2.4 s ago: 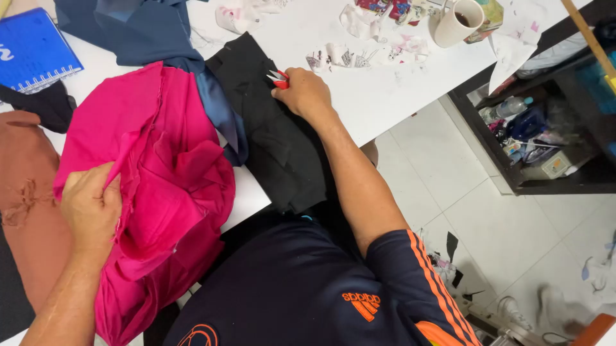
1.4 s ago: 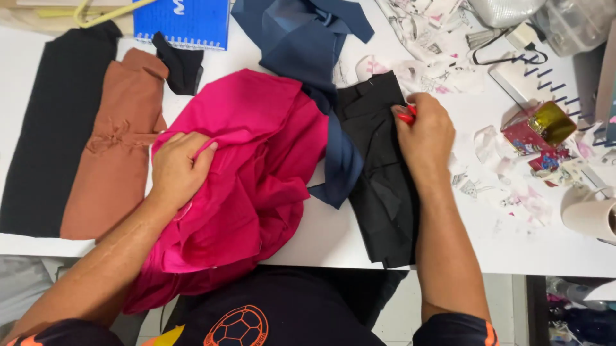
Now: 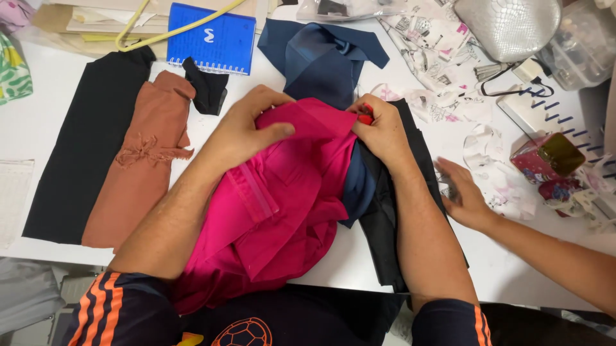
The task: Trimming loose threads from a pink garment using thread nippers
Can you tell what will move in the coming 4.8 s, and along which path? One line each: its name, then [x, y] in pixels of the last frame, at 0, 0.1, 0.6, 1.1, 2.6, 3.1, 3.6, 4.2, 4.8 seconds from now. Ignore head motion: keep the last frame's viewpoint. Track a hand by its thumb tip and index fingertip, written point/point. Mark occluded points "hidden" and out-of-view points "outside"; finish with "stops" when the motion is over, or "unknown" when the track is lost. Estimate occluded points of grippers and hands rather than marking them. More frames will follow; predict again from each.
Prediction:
pink garment: [274, 197] [276, 198] [270, 210] [271, 208] [281, 222] [270, 218] [280, 220] stops
red thread nippers: [365, 116] [367, 113] [332, 122] [327, 129] hidden hidden [350, 195] [356, 194] [356, 197]
left hand: [295, 127]/[295, 101] [292, 137]/[290, 122] [297, 139]/[297, 102] [275, 151]/[277, 144] [329, 96]/[348, 48] [181, 172]/[159, 125] [239, 174]/[238, 147] [239, 191]/[241, 175] [231, 117]/[209, 80]
right hand: [351, 121]/[347, 111] [353, 114]/[351, 100] [314, 126]/[319, 111] [311, 139]/[312, 116] [333, 215]/[337, 217] [422, 193]/[397, 180] [365, 204]/[363, 195] [344, 207]/[353, 193] [343, 209]/[354, 194]

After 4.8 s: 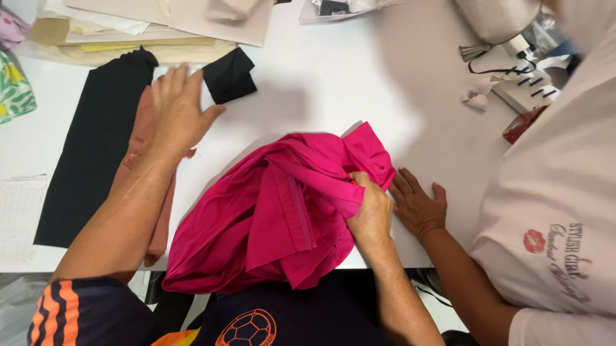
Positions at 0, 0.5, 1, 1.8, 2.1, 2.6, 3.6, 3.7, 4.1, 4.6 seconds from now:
pink garment: [279, 210] [281, 214] [262, 223] [262, 223] [262, 223] [262, 223] [330, 161] [342, 164] [357, 174] [363, 160]
red thread nippers: [352, 181] [352, 185] [378, 163] hidden hidden [396, 173] [434, 152] [454, 149] [409, 130] [425, 133]
small black fabric scrap: [229, 76] [253, 49] [368, 140] hidden hidden [395, 138] outside stops
left hand: [225, 107]/[202, 72] [235, 66]/[239, 64] [350, 154]/[356, 137] [133, 147]/[91, 130] [92, 146]/[71, 138] [186, 210]/[179, 172] [260, 148]/[271, 141] [274, 146]/[289, 141] [304, 144]/[316, 130] [363, 164]/[374, 135]
right hand: [340, 193]/[350, 178] [404, 183]/[387, 172] [362, 161]/[368, 149] [113, 131]/[98, 122] [145, 117]/[143, 112] [384, 170]/[412, 148] [415, 147]/[433, 125] [434, 141]/[460, 124] [394, 129]/[411, 106] [415, 137]/[427, 127]

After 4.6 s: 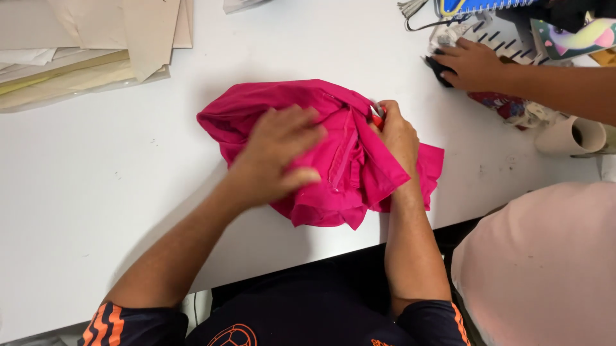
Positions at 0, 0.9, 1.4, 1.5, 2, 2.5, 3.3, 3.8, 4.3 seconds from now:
pink garment: [322, 154] [316, 149] [322, 149] [324, 147] [324, 146] [327, 144] [323, 135] stops
red thread nippers: [377, 115] [353, 106] [353, 99] [353, 98] [345, 100] [374, 96] [404, 46] [411, 63] [400, 91]
left hand: [316, 168]/[320, 135] [322, 170]/[327, 156] [310, 93]/[312, 84] [312, 88]/[314, 84] [319, 81]/[318, 83] [333, 123]/[333, 99] [341, 171]/[344, 165] [341, 170]/[345, 163] [337, 172]/[339, 172]
right hand: [368, 122]/[378, 108] [340, 105]/[358, 93] [336, 107]/[347, 78] [338, 107]/[346, 82] [343, 105]/[347, 96] [368, 97]/[366, 93] [394, 42]/[407, 62] [412, 66]/[413, 70] [403, 85]/[404, 83]

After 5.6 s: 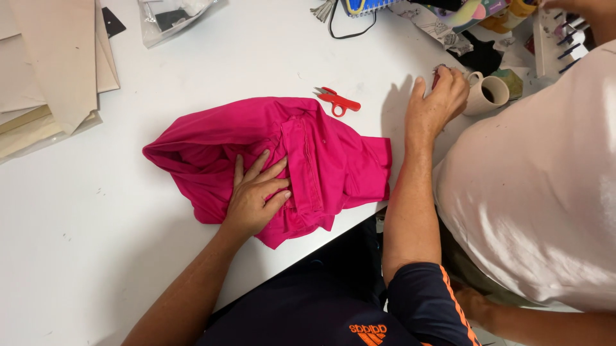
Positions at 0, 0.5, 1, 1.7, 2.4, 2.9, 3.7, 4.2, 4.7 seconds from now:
pink garment: [269, 165] [266, 164] [253, 162] [220, 177] [223, 191] [204, 176] [217, 162] [224, 160] [224, 158]
red thread nippers: [338, 101] [338, 101] [338, 101] [326, 84] [283, 112] [282, 114] [280, 118] [285, 117] [274, 125]
left hand: [289, 192]/[291, 187] [289, 193]/[289, 183] [264, 205]/[264, 193] [170, 207]/[180, 198] [190, 227]/[166, 180] [101, 117]/[92, 151] [188, 156]/[180, 145] [174, 98]/[170, 85] [179, 123]/[171, 109]
right hand: [421, 80]/[438, 70] [408, 71]/[440, 50] [342, 60]/[342, 52] [325, 89]/[332, 82] [270, 125]/[267, 124] [251, 47]/[271, 52] [256, 108]/[259, 109] [264, 120]/[266, 121] [265, 125]/[261, 110]

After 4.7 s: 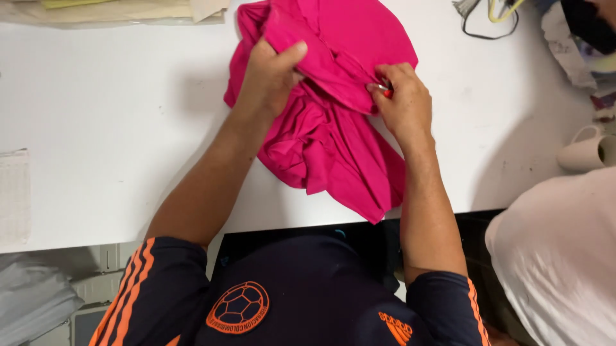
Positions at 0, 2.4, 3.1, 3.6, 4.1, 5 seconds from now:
pink garment: [322, 101] [266, 111] [297, 94] [265, 102] [251, 114] [280, 119]
red thread nippers: [385, 89] [357, 97] [400, 84] [434, 73] [423, 97] [456, 97]
right hand: [372, 87]/[376, 70] [349, 98]/[349, 89] [414, 28]/[411, 21] [432, 86]/[426, 66] [402, 103]/[403, 77] [440, 95]/[441, 96]

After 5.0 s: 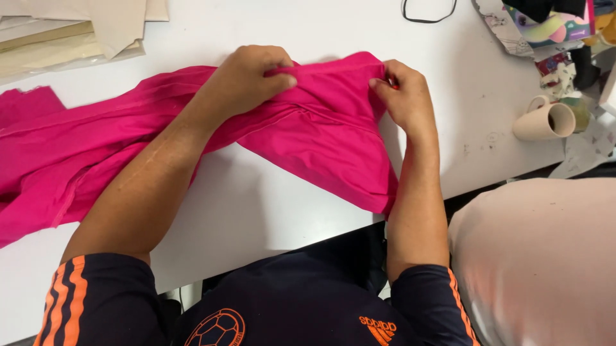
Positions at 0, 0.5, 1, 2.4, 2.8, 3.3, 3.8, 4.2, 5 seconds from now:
pink garment: [221, 135] [223, 138] [234, 140] [226, 142] [228, 141] [228, 142] [225, 143] [224, 143] [230, 132]
red thread nippers: [393, 83] [413, 88] [410, 111] [413, 120] [410, 125] [411, 126] [410, 124] [409, 126] [446, 112]
left hand: [288, 80]/[286, 84] [282, 86]/[287, 74] [299, 84]/[313, 85] [332, 101]/[314, 117] [328, 107]/[313, 119] [327, 116]/[330, 124] [321, 114]/[336, 109] [317, 111]/[335, 107] [227, 89]/[247, 85]
right hand: [375, 84]/[376, 84] [388, 81]/[392, 80] [405, 98]/[399, 98] [389, 102]/[386, 111] [385, 107]/[384, 116] [389, 109]/[384, 120] [390, 108]/[384, 113] [390, 108]/[385, 112] [435, 94]/[429, 102]

